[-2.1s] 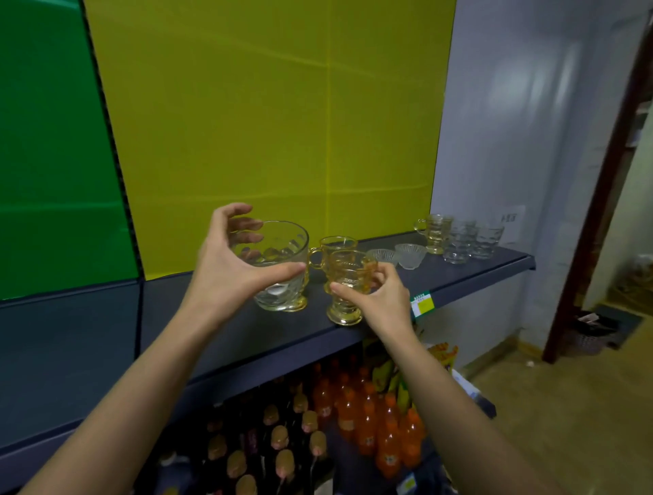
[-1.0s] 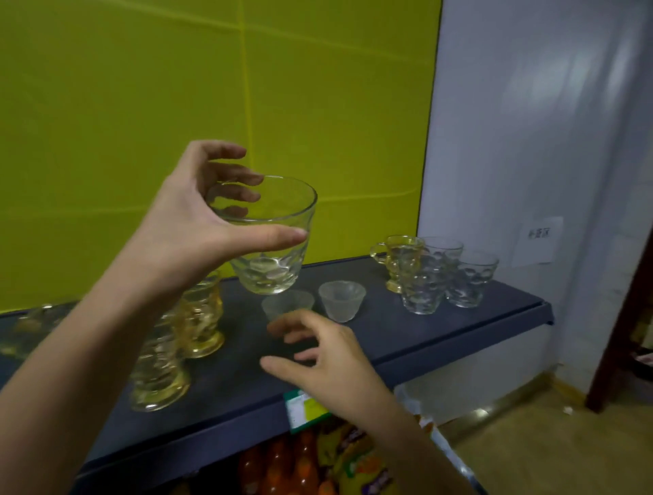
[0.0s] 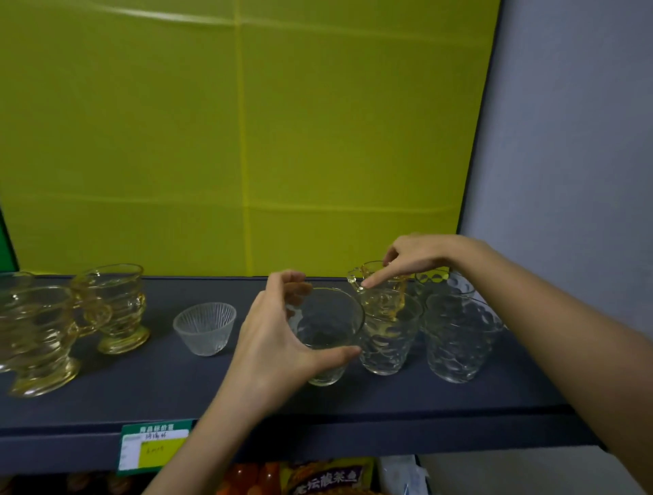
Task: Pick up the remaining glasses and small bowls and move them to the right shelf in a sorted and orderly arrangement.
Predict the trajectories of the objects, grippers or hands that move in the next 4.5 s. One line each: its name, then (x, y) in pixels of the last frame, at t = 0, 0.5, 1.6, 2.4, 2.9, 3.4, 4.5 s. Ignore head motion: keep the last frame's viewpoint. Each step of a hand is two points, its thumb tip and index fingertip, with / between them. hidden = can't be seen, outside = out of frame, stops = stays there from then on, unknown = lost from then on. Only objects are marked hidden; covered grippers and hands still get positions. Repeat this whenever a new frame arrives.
amber footed glass mug: (383, 289) (365, 265) (128, 321) (100, 323) (107, 343) (104, 336) (104, 336)
clear dimpled glass tumbler: (326, 334) (329, 336) (212, 360) (212, 360) (212, 360) (212, 360) hidden
small ribbed glass bowl: (205, 328) (205, 328) (205, 328) (205, 328) (205, 328) (179, 342) (175, 333)
left hand: (366, 360)/(315, 277) (364, 343)/(316, 284) outside outside outside outside outside
right hand: (358, 285)/(384, 268) (342, 253)/(365, 243) (71, 311)/(112, 268) (45, 308)/(88, 269) (48, 332)/(91, 286) (172, 391)/(158, 302) (141, 303)/(173, 251)

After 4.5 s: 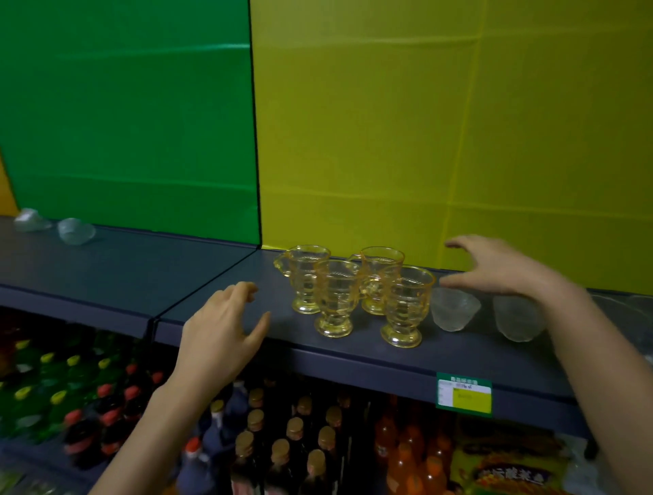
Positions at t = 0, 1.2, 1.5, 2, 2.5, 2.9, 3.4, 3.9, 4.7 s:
small ribbed glass bowl: (75, 231) (75, 231) (75, 231) (95, 231) (87, 219) (108, 214) (157, 292) (403, 430) (557, 359)
small ribbed glass bowl: (32, 220) (32, 220) (32, 220) (32, 220) (43, 218) (67, 205) (107, 256) (276, 341) (480, 342)
left hand: (271, 308)/(257, 284) outside outside outside (49, 222)/(36, 215) (64, 209)/(71, 189) (88, 281)/(120, 230) (263, 392)/(288, 305) (502, 374)/(483, 304)
right hand: (434, 280)/(442, 241) (45, 240)/(61, 238) (45, 228)/(88, 226) (58, 231)/(87, 224) (46, 219)/(80, 202) (64, 213)/(104, 194) (108, 289)/(171, 256) (321, 406)/(446, 380) (511, 357)/(561, 319)

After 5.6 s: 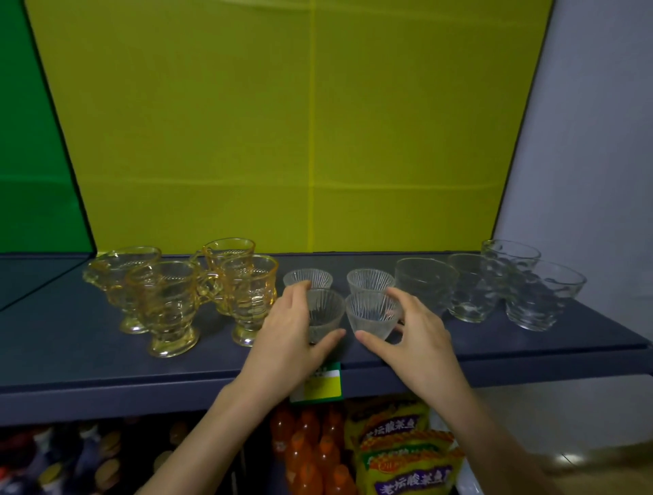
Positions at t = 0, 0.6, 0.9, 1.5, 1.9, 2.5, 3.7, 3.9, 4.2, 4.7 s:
amber footed glass mug: (168, 307) (168, 307) (168, 307) (168, 307) (168, 307) (170, 310) (110, 315) (114, 312) (119, 303) (124, 302)
amber footed glass mug: (128, 286) (128, 286) (128, 286) (135, 288) (151, 271) (151, 259) stops
amber footed glass mug: (252, 299) (252, 299) (252, 299) (252, 299) (252, 299) (246, 299) (208, 302) (208, 303) (204, 300) (207, 292)
left hand: (348, 326)/(315, 270) (354, 321)/(330, 266) (219, 261)/(208, 238) (114, 262)/(136, 239) (134, 246)/(151, 230) (168, 305)/(174, 245) (67, 309)/(106, 257) (82, 306)/(98, 261) (83, 297)/(104, 256) (89, 271)/(97, 230)
right hand: (354, 329)/(381, 280) (364, 321)/(378, 269) (296, 261)/(299, 231) (193, 263)/(226, 234) (201, 259)/(219, 230) (184, 284)/(226, 247) (150, 289)/(198, 248) (153, 291)/(204, 249) (149, 290)/(203, 251) (207, 265)/(241, 223)

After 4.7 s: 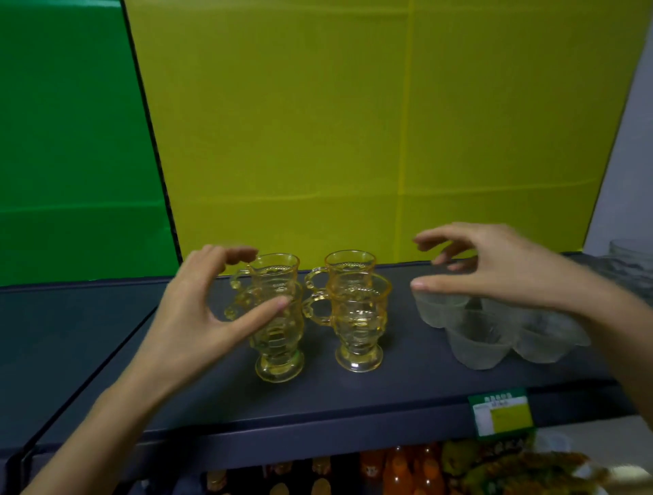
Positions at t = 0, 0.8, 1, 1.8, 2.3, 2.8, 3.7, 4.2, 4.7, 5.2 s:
clear dimpled glass tumbler: (611, 290) (611, 290) (611, 290) (611, 290) (611, 290) (611, 290) (611, 290) (564, 285) (635, 279) (635, 279)
clear dimpled glass tumbler: outside outside outside outside outside outside outside (627, 283) stops
small ribbed glass bowl: (440, 306) (440, 306) (440, 306) (440, 306) (448, 306) (429, 307) (422, 304) stops
small ribbed glass bowl: (507, 311) (507, 311) (507, 311) (507, 311) (507, 302) (478, 302) (464, 297) stops
small ribbed glass bowl: (549, 336) (549, 329) (547, 329) (522, 255) (507, 289) (478, 290) (472, 286) stops
small ribbed glass bowl: (480, 338) (482, 334) (479, 334) (456, 274) (444, 293) (426, 295) stops
left hand: (290, 301)/(267, 255) (559, 357)/(474, 296) (548, 354)/(473, 299) (493, 293)/(450, 239) (481, 307)/(432, 263) (451, 301)/(410, 268) outside/(572, 243) (594, 286)/(530, 246) outside outside
right hand: (418, 288)/(400, 238) (559, 349)/(521, 297) (547, 345)/(523, 300) (528, 272)/(499, 228) (510, 302)/(481, 267) (482, 303)/(457, 266) outside/(622, 232) (634, 279)/(584, 242) outside/(620, 222) outside/(644, 247)

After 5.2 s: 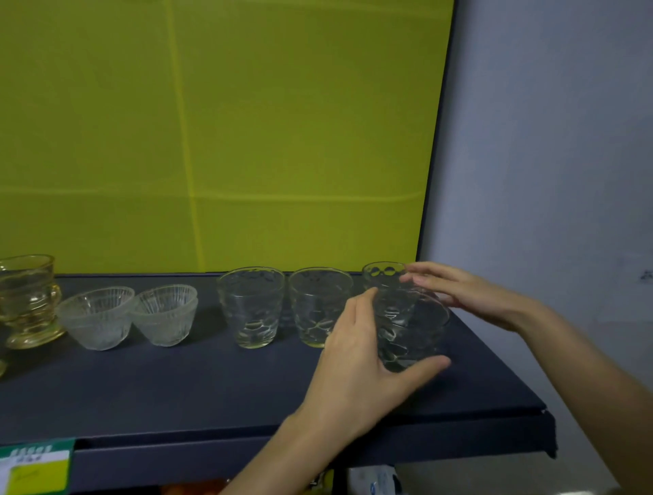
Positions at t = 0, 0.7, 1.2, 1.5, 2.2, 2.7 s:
clear dimpled glass tumbler: (252, 306) (252, 306) (252, 306) (252, 306) (252, 306) (235, 325)
clear dimpled glass tumbler: (320, 304) (320, 304) (320, 304) (320, 304) (320, 304) (313, 321)
clear dimpled glass tumbler: (407, 332) (310, 264) (233, 243) (241, 263) (252, 287) (246, 294)
clear dimpled glass tumbler: (387, 287) (395, 298) (362, 209) (321, 242) (316, 285) (314, 293)
left hand: (455, 367)/(385, 277) (346, 295)/(287, 209) (265, 260)/(212, 200) (270, 276)/(226, 227) (268, 292)/(237, 247) (269, 307)/(229, 251)
right hand: (412, 282)/(396, 272) (391, 314)/(388, 261) (347, 219)/(367, 167) (300, 249)/(330, 198) (299, 283)/(327, 247) (291, 319)/(325, 249)

